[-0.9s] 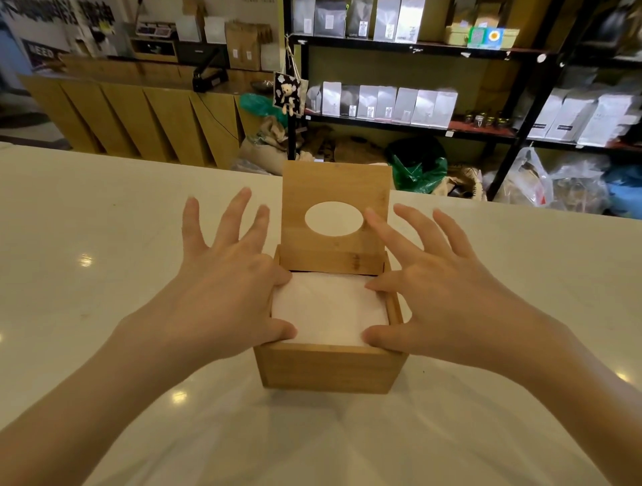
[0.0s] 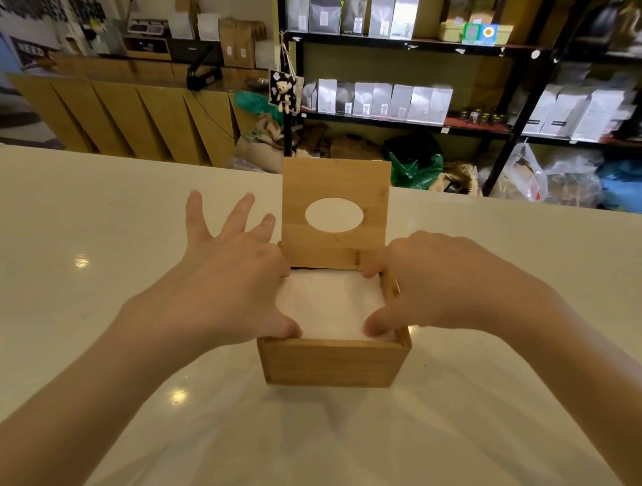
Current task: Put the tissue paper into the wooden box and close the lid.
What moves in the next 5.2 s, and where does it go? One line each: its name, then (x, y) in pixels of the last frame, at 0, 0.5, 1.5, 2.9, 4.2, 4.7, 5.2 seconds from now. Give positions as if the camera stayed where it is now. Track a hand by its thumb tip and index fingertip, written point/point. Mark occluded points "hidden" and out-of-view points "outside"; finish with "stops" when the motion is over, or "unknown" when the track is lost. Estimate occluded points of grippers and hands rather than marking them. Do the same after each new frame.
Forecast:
wooden box lid with oval hole: (334, 214) (334, 214) (334, 214) (341, 216) (346, 304) (335, 299) (335, 299)
white tissue paper: (331, 305) (331, 307) (335, 309) (341, 303) (341, 303) (328, 293) (323, 290)
left hand: (306, 324)/(292, 273) (291, 323)/(290, 280) (313, 288)/(311, 266) (316, 200)/(314, 145) (320, 307)/(315, 261) (318, 317)/(312, 239) (316, 314)/(310, 239)
right hand: (351, 326)/(354, 274) (364, 328)/(368, 297) (347, 275)/(344, 264) (363, 205)/(362, 156) (367, 280)/(345, 270) (317, 297)/(297, 295) (319, 295)/(316, 303)

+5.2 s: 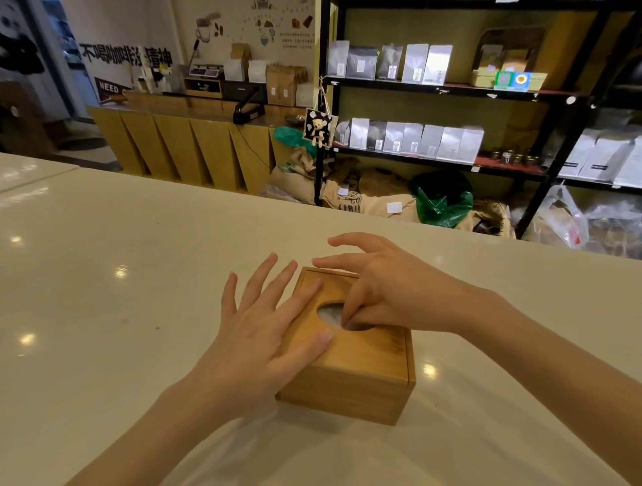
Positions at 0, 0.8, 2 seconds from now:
white tissue paper: (337, 316) (348, 313) (351, 287)
left hand: (328, 336)/(329, 268) (343, 330)/(342, 272) (334, 271)/(343, 260)
right hand: (333, 321)/(330, 328) (345, 298)/(336, 258) (378, 285)/(373, 276)

